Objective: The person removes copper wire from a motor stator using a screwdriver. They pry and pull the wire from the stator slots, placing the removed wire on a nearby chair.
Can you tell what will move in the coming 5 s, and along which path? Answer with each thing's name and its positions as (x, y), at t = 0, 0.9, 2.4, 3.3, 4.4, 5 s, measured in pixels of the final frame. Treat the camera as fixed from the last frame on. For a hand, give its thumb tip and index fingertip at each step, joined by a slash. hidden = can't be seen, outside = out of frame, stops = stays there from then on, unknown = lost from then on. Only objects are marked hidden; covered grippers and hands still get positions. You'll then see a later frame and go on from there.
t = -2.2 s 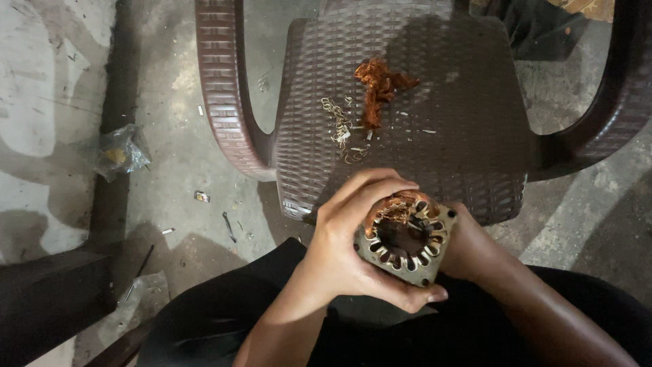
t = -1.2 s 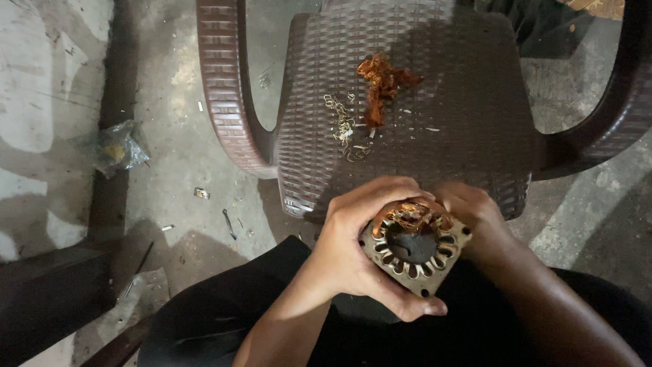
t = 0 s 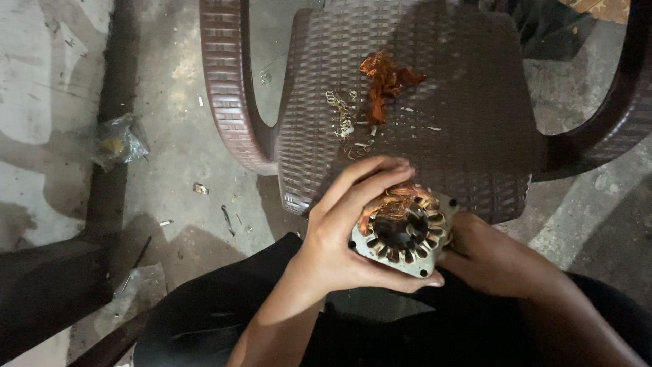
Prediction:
metal motor stator with copper windings: (401, 229) (396, 213) (409, 202) (412, 219) (391, 214) (393, 214)
left hand: (434, 281)/(400, 177) (435, 262)/(384, 156) (446, 230)/(380, 187) (450, 262)/(407, 173) (423, 269)/(395, 170) (425, 263)/(395, 172)
right hand: (429, 255)/(421, 231) (421, 251)/(415, 233) (413, 234)/(413, 197) (408, 216)/(408, 201) (399, 210)/(405, 186) (415, 257)/(403, 232)

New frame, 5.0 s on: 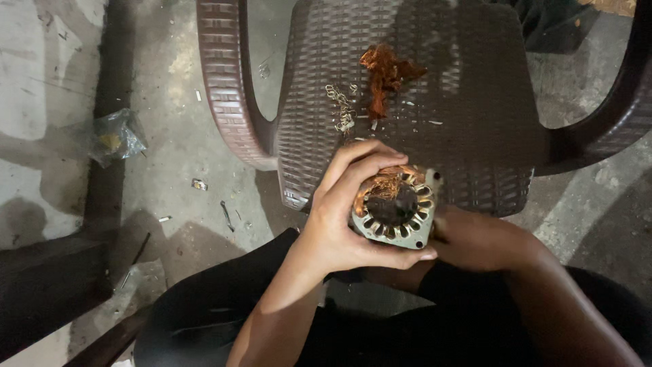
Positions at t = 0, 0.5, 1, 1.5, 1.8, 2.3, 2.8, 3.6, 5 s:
metal motor stator with copper windings: (395, 206) (410, 213) (410, 212) (404, 218) (408, 233) (402, 221) (402, 211) (414, 216) (410, 216)
long-nose pliers with dark and yellow handles: hidden hidden hidden hidden hidden hidden (484, 223) (461, 232) (453, 228)
left hand: (427, 255)/(398, 163) (443, 266)/(412, 173) (440, 264)/(410, 171) (435, 273)/(408, 173) (435, 293)/(413, 184) (434, 279)/(404, 175) (434, 260)/(403, 172) (439, 251)/(424, 181) (438, 256)/(421, 179)
right hand: (416, 251)/(404, 226) (423, 255)/(402, 227) (417, 255)/(398, 232) (392, 262)/(376, 229) (394, 231)/(393, 212) (403, 240)/(388, 212) (489, 247)/(487, 233) (473, 275)/(471, 259) (461, 264)/(455, 226)

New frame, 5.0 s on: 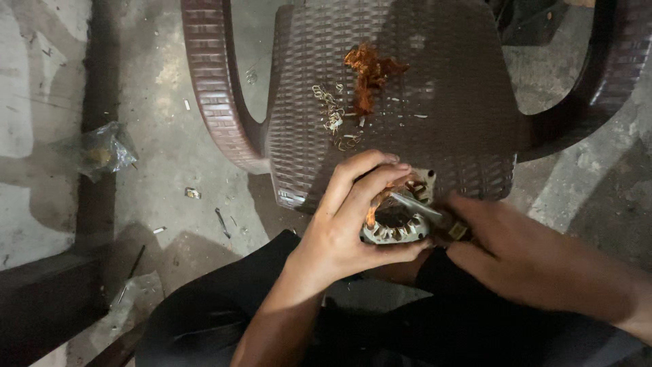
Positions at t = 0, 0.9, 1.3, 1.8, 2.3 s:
left hand: (426, 245)/(404, 171) (424, 245)/(404, 172) (418, 245)/(404, 176) (422, 259)/(409, 182) (421, 262)/(405, 179)
right hand: (450, 253)/(442, 217) (453, 256)/(441, 226) (459, 259)/(447, 252) (439, 258)/(438, 222) (462, 231)/(482, 210)

